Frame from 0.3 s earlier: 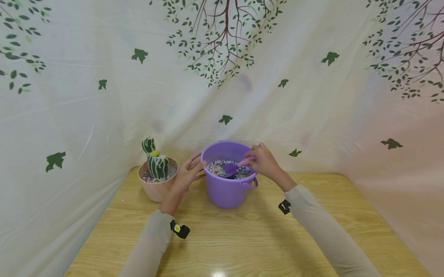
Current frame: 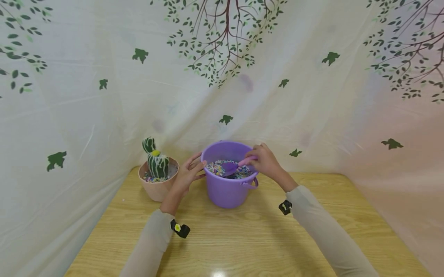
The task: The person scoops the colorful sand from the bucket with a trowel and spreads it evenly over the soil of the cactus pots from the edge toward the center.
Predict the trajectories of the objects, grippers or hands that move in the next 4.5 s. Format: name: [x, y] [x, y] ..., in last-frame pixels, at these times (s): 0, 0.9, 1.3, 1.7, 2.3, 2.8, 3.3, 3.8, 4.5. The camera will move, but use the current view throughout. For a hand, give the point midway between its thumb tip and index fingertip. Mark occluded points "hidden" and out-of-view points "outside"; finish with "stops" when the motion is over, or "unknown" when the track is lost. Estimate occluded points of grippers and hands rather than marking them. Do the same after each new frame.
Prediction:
purple trowel with pink handle: [237, 165] [238, 163] [238, 161] [238, 159] [239, 158] [240, 156] [240, 154] [227, 153] [200, 161]
left hand: [204, 157] [205, 157] [204, 157] [204, 157] [204, 157] [204, 157] [198, 156] [169, 146] [135, 158]
right hand: [248, 160] [249, 160] [249, 158] [249, 154] [250, 152] [250, 151] [251, 149] [238, 148] [210, 154]

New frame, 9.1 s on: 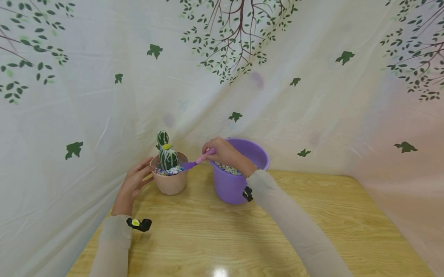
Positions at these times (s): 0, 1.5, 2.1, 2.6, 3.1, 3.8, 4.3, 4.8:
purple trowel with pink handle: [195, 163] [196, 162] [198, 163] [197, 164] [196, 164] [195, 165] [194, 164] [206, 157]
right hand: [203, 157] [205, 156] [206, 157] [205, 157] [205, 158] [204, 158] [204, 157] [217, 151]

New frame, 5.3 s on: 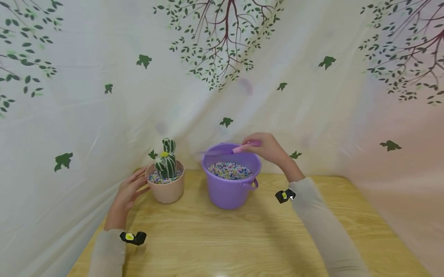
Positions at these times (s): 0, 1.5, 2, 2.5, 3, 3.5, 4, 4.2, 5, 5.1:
purple trowel with pink handle: [230, 152] [247, 155] [242, 160] [242, 161] [239, 163] [237, 165] stops
left hand: [148, 171] [205, 159] stops
right hand: [240, 149] [251, 152] [248, 158] [249, 159] [245, 162] [245, 162] [243, 164] [243, 164] [246, 160] [246, 161]

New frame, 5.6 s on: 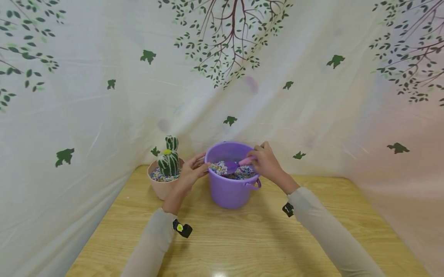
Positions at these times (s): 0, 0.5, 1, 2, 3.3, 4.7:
purple trowel with pink handle: [238, 164] [239, 163] [242, 161] [247, 156] [248, 159] [235, 151]
left hand: [208, 159] [208, 159] [208, 159] [208, 159] [209, 159] [177, 145]
right hand: [250, 158] [251, 159] [253, 158] [257, 152] [258, 155] [245, 147]

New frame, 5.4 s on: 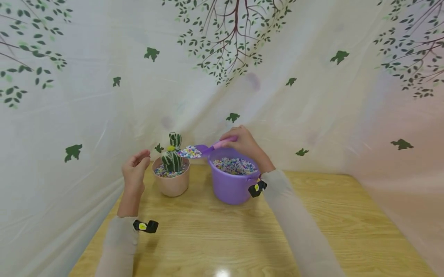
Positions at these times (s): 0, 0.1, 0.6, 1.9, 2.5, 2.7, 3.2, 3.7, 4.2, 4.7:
purple trowel with pink handle: [211, 148] [209, 150] [207, 152] [203, 155] [202, 156] stops
left hand: [149, 153] [151, 156] [156, 163] stops
right hand: [222, 142] [220, 143] [215, 146] [211, 149] [210, 149] [210, 149] [208, 149] stops

